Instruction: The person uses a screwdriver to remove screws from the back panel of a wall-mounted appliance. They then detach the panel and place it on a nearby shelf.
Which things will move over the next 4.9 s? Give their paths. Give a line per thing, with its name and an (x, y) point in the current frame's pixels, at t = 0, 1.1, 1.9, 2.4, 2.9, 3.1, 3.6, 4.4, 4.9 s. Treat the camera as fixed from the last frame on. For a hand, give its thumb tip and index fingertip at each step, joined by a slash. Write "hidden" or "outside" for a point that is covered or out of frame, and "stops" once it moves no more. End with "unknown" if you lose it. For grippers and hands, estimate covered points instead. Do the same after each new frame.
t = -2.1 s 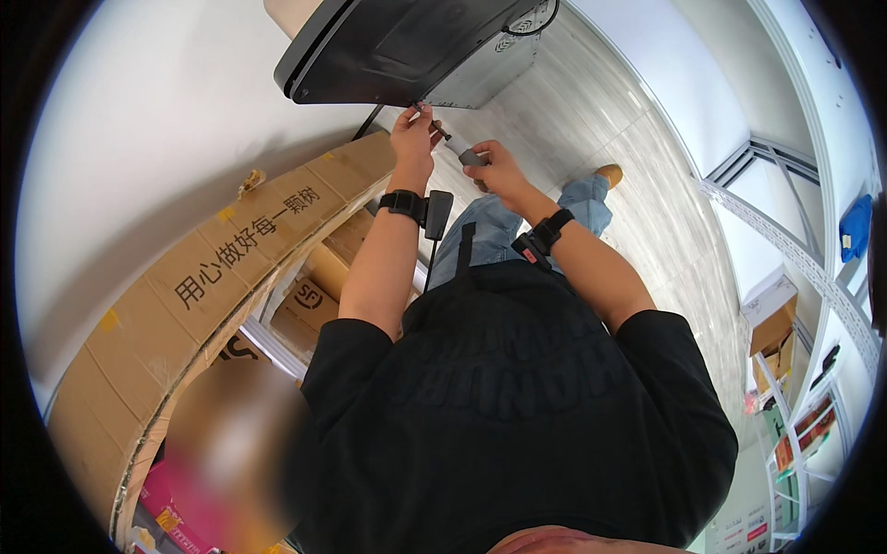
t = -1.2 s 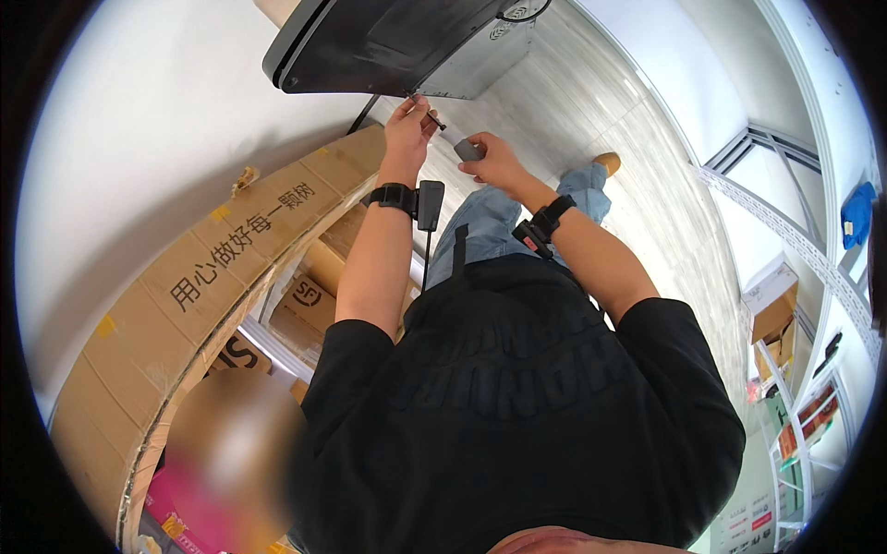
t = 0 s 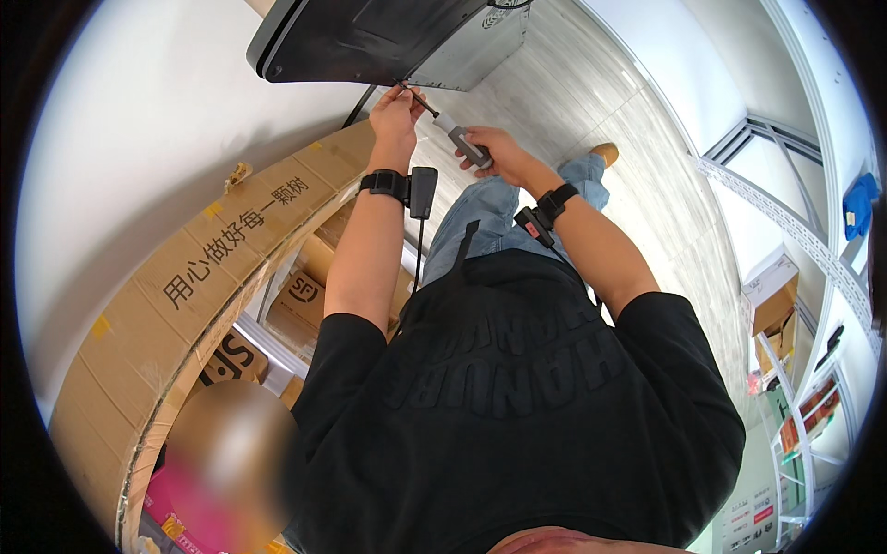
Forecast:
gray-handled screwdriver: (448, 126) (447, 126) (515, 133) (744, 126) (795, 118) (803, 118) (818, 86) outside outside
black plastic back panel: (369, 28) (369, 28) (369, 28) (369, 28) (369, 28) (369, 28) (369, 28) outside outside
small metal screw: (402, 84) (400, 83) (456, 76) (738, 44) hidden (791, 18) (792, 20) hidden hidden
left hand: (408, 88)/(407, 84) (407, 91)/(407, 85) (447, 76)/(458, 70) (732, 36)/(732, 42) (790, 17)/(786, 14) (788, 19)/(789, 18) unknown
right hand: (462, 137)/(457, 132) (458, 146)/(457, 135) (534, 153)/(528, 136) (748, 155)/(738, 137) (798, 139)/(789, 127) (805, 138)/(797, 127) (823, 102)/(812, 94) outside outside

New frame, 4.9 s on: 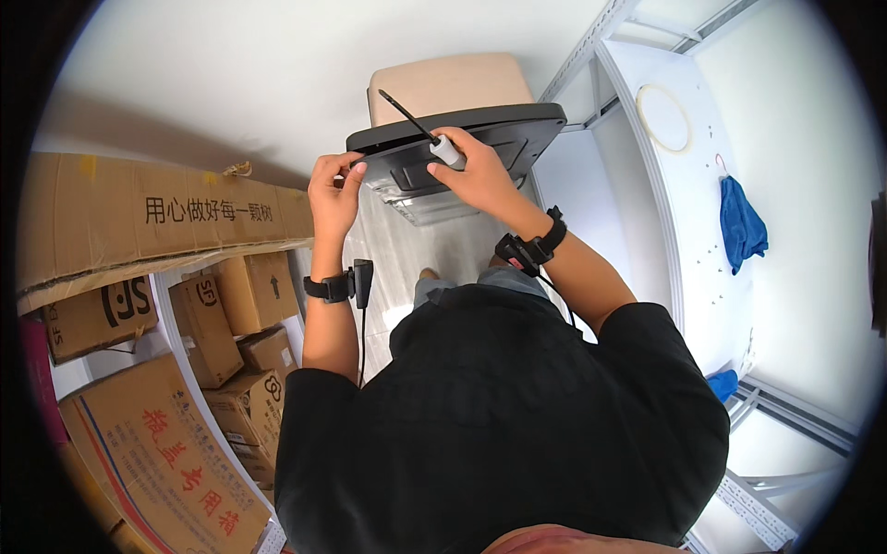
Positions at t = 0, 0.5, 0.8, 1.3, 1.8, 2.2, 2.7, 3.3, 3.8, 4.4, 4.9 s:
gray-handled screwdriver: (443, 148) (534, 133) (555, 132) (573, 154) (571, 160) (651, 146) (755, 195) (752, 188) (734, 193) (740, 191) (612, 226)
black plastic back panel: (443, 163) (442, 163) (447, 167) (457, 176) (455, 177) (505, 155) (617, 145) (684, 117) (681, 125) (687, 123) (693, 148)
left hand: (364, 165)/(359, 157) (353, 172)/(351, 163) (354, 173)/(351, 162) (374, 200)/(371, 196) (370, 201)/(367, 198) (396, 183)/(393, 176) (512, 171)/(519, 164) (636, 120)/(638, 128) (644, 121)/(640, 121) (650, 136)/(641, 114) (561, 202)/(564, 204)
right hand: (434, 167)/(437, 135) (523, 142)/(531, 121) (542, 140)/(556, 122) (546, 154)/(556, 143) (547, 157)/(553, 154) (626, 135)/(633, 137) (742, 175)/(741, 176) (742, 183)/(744, 176) (726, 188)/(725, 185) (730, 186)/(730, 185) (605, 248)/(602, 227)

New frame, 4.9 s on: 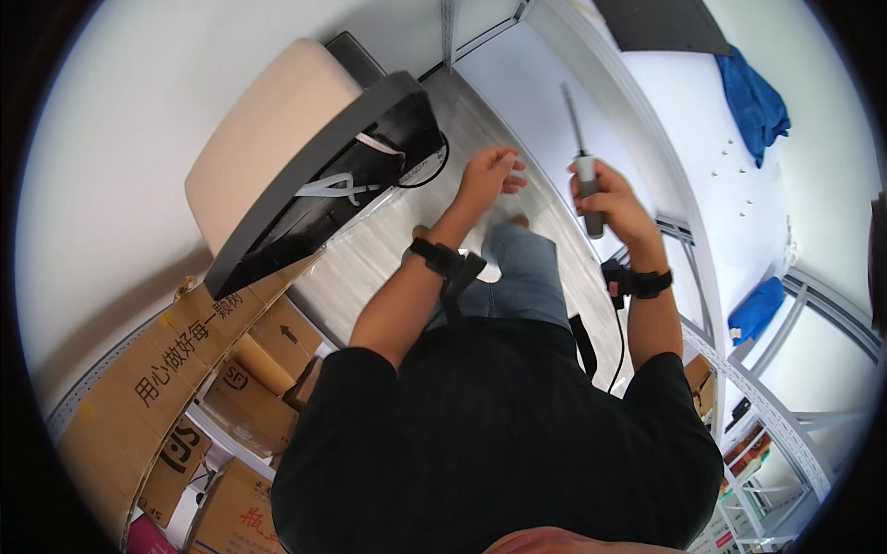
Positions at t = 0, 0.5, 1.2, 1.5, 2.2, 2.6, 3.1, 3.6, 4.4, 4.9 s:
gray-handled screwdriver: (585, 166) (477, 203) (463, 184) (463, 183) (464, 187) (464, 190) (461, 190) (456, 181) stops
small metal screw: hidden hidden (436, 162) (436, 162) (437, 162) (438, 167) (435, 161) (428, 144) (427, 139) (425, 136)
left hand: (509, 152)/(517, 149) (453, 173)/(460, 166) (434, 159)/(434, 145) (435, 155)/(436, 139) (432, 156)/(436, 139) (432, 155)/(436, 139) (444, 158)/(436, 140) stops
right hand: (583, 200)/(573, 171) (482, 214)/(478, 205) (485, 214)/(478, 189) (483, 217)/(478, 189) (487, 216)/(480, 190) (480, 217)/(479, 196) (481, 215)/(470, 188) (459, 213)/(458, 183) (457, 206)/(452, 183) (458, 202)/(453, 181)

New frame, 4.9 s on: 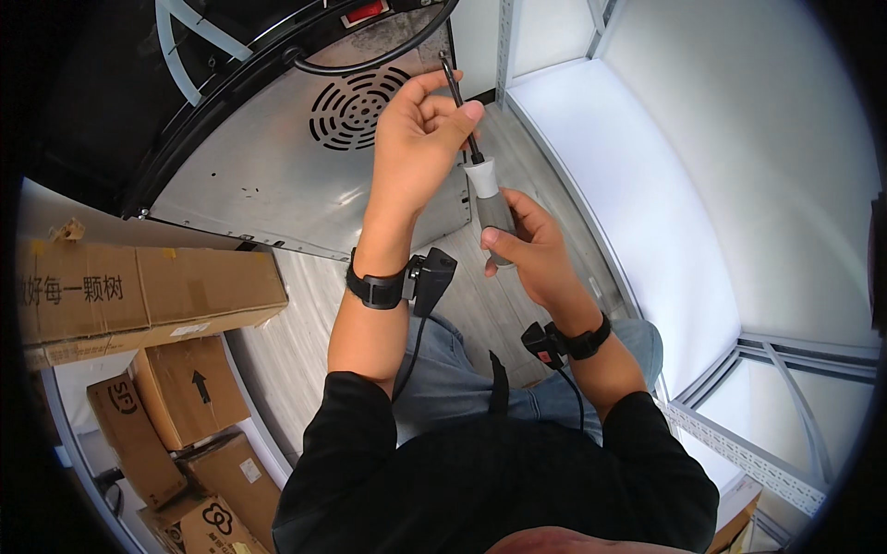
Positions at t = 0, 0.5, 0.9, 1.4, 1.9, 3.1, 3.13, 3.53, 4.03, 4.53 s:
gray-handled screwdriver: (481, 176) (479, 176) (478, 177) (482, 179) (492, 201) (663, 258) (664, 263) (648, 291) (649, 287) (605, 210)
small metal screw: (442, 54) (445, 54) (448, 56) (457, 69) (451, 83) (694, 216) (695, 219) (703, 233) (701, 270) (701, 270)
left hand: (475, 105)/(461, 80) (459, 101)/(454, 76) (457, 100)/(452, 77) (445, 88)/(454, 74) (433, 81)/(456, 83) (653, 205)/(655, 207) (655, 209)/(656, 211) (669, 229)/(669, 230) (659, 222)/(658, 217) (584, 132)/(592, 137)
right hand: (486, 229)/(482, 194) (502, 223)/(480, 190) (488, 233)/(489, 187) (496, 233)/(494, 189) (511, 250)/(505, 210) (664, 271)/(654, 270) (663, 276)/(653, 275) (645, 301)/(638, 300) (646, 298)/(640, 297) (618, 243)/(603, 226)

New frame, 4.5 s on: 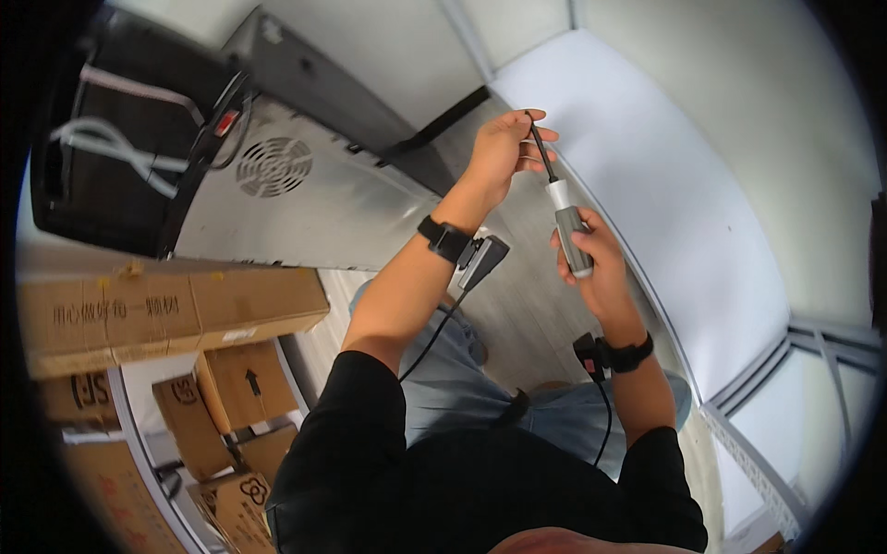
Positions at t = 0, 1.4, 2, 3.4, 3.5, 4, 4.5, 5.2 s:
gray-handled screwdriver: (560, 195) (406, 209) (413, 214) (416, 214) (414, 214) (416, 209) (412, 213) (416, 217)
left hand: (523, 116)/(542, 117) (363, 145)/(390, 136) (384, 151)/(395, 136) (375, 153)/(392, 137) (375, 152)/(391, 136) (381, 145)/(394, 136) stops
right hand: (576, 230)/(564, 213) (422, 255)/(426, 216) (418, 256)/(422, 220) (443, 253)/(433, 215) (440, 251)/(431, 217) (421, 268)/(439, 213) (433, 244)/(426, 218) (432, 238)/(423, 226)

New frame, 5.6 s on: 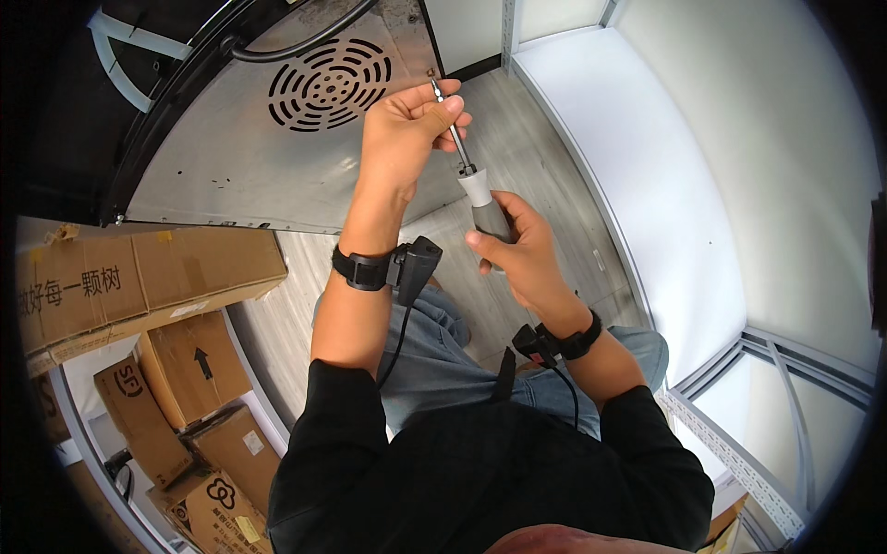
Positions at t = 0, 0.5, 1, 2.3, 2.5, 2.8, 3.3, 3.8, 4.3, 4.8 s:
left hand: (453, 98)/(457, 90) (451, 99)/(461, 87) (455, 94)/(462, 85) (448, 91)/(450, 82) (454, 90)/(451, 81) (458, 95)/(451, 85) (451, 91)/(452, 85) (451, 90)/(452, 85) (453, 95)/(453, 87) (441, 83)/(453, 85)
right hand: (470, 232)/(476, 198) (506, 218)/(469, 209) (515, 211)/(473, 209) (498, 214)/(456, 208) (488, 225)/(474, 204) (477, 228)/(479, 201) (472, 233)/(475, 199) (483, 230)/(478, 201) (466, 233)/(482, 194) (477, 229)/(478, 196)

